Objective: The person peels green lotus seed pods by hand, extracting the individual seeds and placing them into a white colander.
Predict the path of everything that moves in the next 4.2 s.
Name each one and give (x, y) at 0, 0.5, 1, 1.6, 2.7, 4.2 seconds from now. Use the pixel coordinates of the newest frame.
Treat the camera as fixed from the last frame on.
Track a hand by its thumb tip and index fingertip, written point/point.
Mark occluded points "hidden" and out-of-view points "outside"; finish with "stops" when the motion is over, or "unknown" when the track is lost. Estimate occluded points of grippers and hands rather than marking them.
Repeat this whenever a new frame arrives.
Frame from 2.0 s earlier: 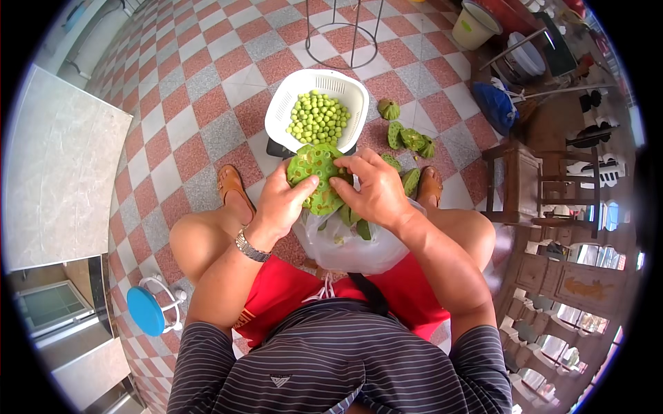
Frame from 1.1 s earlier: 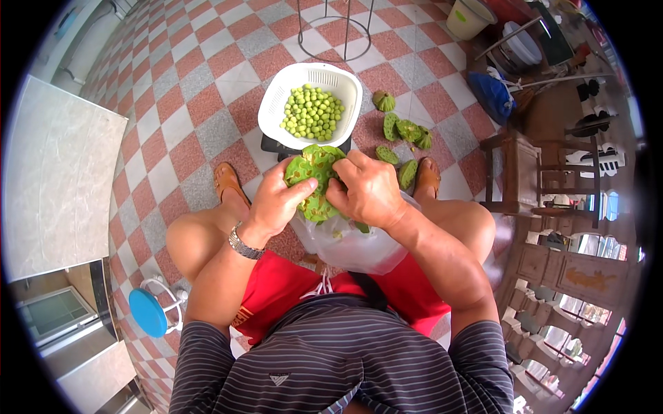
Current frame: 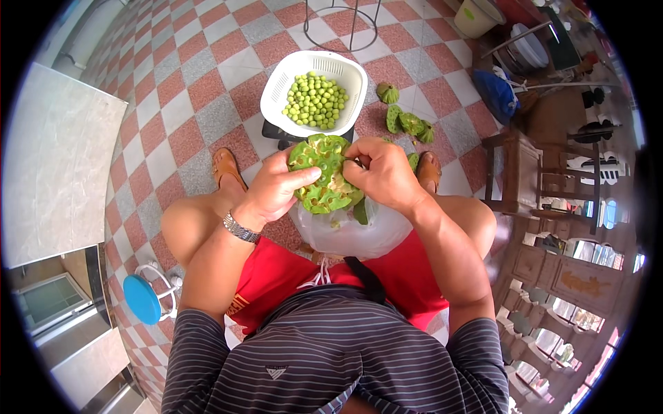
torn green lotus pod: (322, 174) (321, 164) (319, 167) (318, 165) (311, 161) (322, 170)
left hand: (319, 171)/(327, 150) (318, 166)/(316, 144) (313, 166)/(315, 144) (313, 163)/(315, 142) (302, 155)/(300, 139) (323, 174)/(321, 147)
right hand: (349, 167)/(348, 158) (339, 163)/(344, 152) (339, 167)/(338, 153) (347, 141)/(346, 153) (332, 161)/(327, 143) (338, 170)/(337, 165)

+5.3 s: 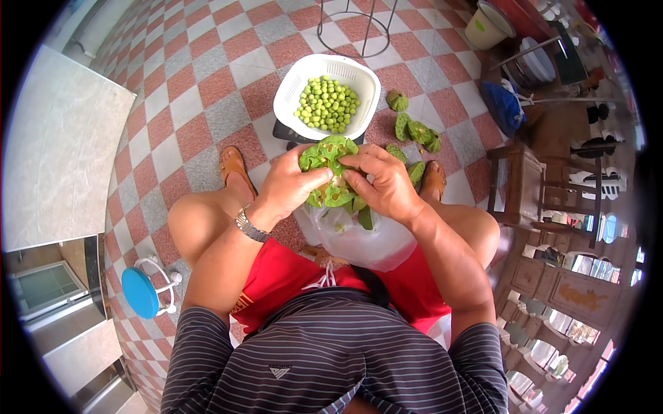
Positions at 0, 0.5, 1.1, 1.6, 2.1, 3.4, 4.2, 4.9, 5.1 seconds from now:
torn green lotus pod: (328, 170) (334, 157) (337, 159) (335, 160) (332, 166) (327, 167) (307, 153) (324, 155) (329, 150)
left hand: (330, 172)/(333, 154) (329, 163)/(325, 146) (334, 166)/(332, 155) (334, 165)/(329, 151) (330, 164)/(333, 149) (322, 160)/(326, 149) (298, 154)/(299, 135) (316, 166)/(315, 143) (320, 158)/(303, 125)
right hand: (348, 176)/(345, 161) (346, 168)/(355, 159) (348, 167)/(351, 161) (351, 164)/(351, 159) (354, 163)/(352, 156) (340, 172)/(344, 159) (363, 131)/(366, 119) (336, 172)/(340, 157) (340, 169)/(344, 157)

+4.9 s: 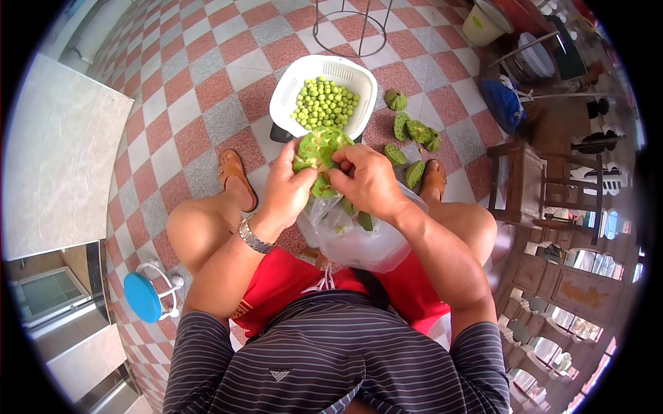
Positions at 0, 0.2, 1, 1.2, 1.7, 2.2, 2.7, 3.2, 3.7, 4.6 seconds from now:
torn green lotus pod: (322, 157) (326, 153) (333, 147) (332, 147) (337, 149) (336, 148) (336, 147) (338, 144) (338, 144) (329, 148)
left hand: (314, 169)/(313, 145) (318, 161)/(299, 128) (331, 174)/(330, 157) (328, 172)/(326, 159) (324, 172)/(325, 162) (329, 172)/(329, 160) (331, 174)/(330, 162) (328, 169)/(328, 161) (330, 169)/(330, 159) (319, 167)/(316, 159)

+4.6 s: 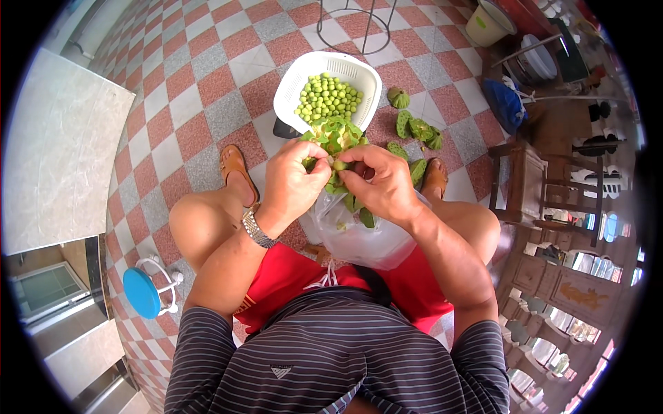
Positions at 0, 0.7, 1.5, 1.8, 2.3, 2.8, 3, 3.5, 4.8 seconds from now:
torn green lotus pod: (334, 144) (330, 148) (330, 146) (331, 147) (324, 146) (326, 149) (324, 150) (315, 148) (316, 150)
left hand: (323, 163)/(320, 154) (328, 165)/(332, 146) (334, 160)/(332, 140) (335, 161)/(334, 144) (326, 152)/(326, 143) (330, 159)/(331, 147) (330, 159)/(331, 148) (317, 155)/(320, 143) (316, 158)/(319, 149)
right hand: (346, 175)/(344, 161) (345, 173)/(343, 159) (346, 167)/(349, 154) (341, 171)/(347, 157) (344, 170)/(341, 157) (341, 174)/(346, 155) (339, 175)/(344, 157) (338, 176)/(334, 161) (341, 184)/(333, 172)

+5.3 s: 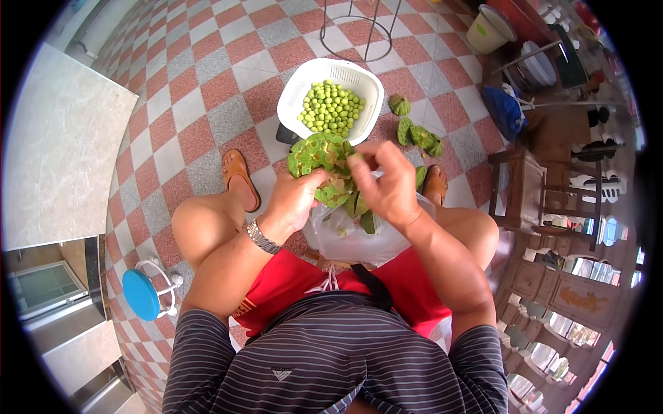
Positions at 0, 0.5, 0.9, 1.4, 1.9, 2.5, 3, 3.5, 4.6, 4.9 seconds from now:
torn green lotus pod: (321, 166) (322, 163) (325, 166) (400, 118) (416, 155) stops
translucent plastic bag of lotus pods: (365, 228) (365, 228) (365, 228) (365, 228) (365, 228) (365, 228) (361, 213) (366, 212) (377, 218) (376, 216)
left hand: (324, 170)/(326, 160) (323, 168)/(326, 155) (332, 171)/(335, 158) (333, 175)/(334, 163) (332, 164)/(338, 169) (343, 186)/(349, 171) (340, 257)/(338, 248) (334, 255)/(330, 245) (335, 253)/(337, 239) (333, 255)/(335, 241)
right hand: (356, 159)/(361, 149) (373, 135)/(373, 128) (355, 159)/(349, 158) (429, 122)/(428, 116) (444, 131)/(447, 124) (363, 225)/(363, 224) (357, 235)/(361, 234) (367, 224)/(382, 216) (370, 228)/(369, 232) (368, 227)/(368, 226)

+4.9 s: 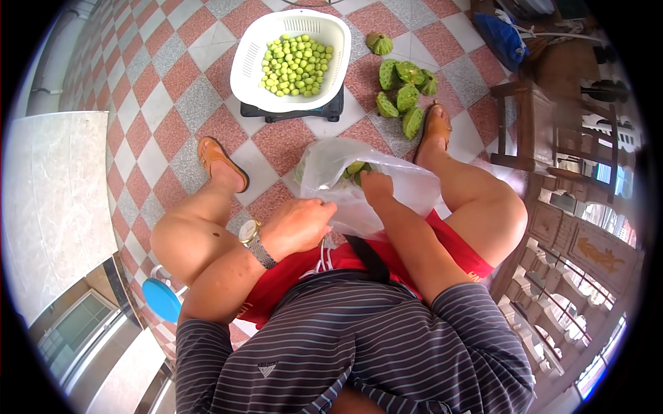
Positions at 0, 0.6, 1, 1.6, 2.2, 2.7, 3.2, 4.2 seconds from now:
whole green lotus pod: hidden (353, 158) (357, 162) (356, 177) (358, 169) (360, 193) (286, 135) (315, 159)
translucent plastic bag of lotus pods: (363, 186) (363, 189) (368, 193) (371, 195) (368, 201) (359, 197) stops
left hand: (325, 230)/(325, 214) (324, 229)/(322, 216) (319, 223)/(315, 214) (309, 212)/(313, 212) (304, 212)/(307, 212) (305, 191)/(306, 185) (266, 148)/(283, 117) (311, 163)/(318, 137)
right hand: (367, 182)/(368, 180) (362, 176)/(364, 176) (373, 175)/(370, 173) (368, 173)/(367, 173) (374, 166)/(372, 163) (375, 189)/(374, 182) (349, 171)/(336, 161) (352, 164)/(347, 159)

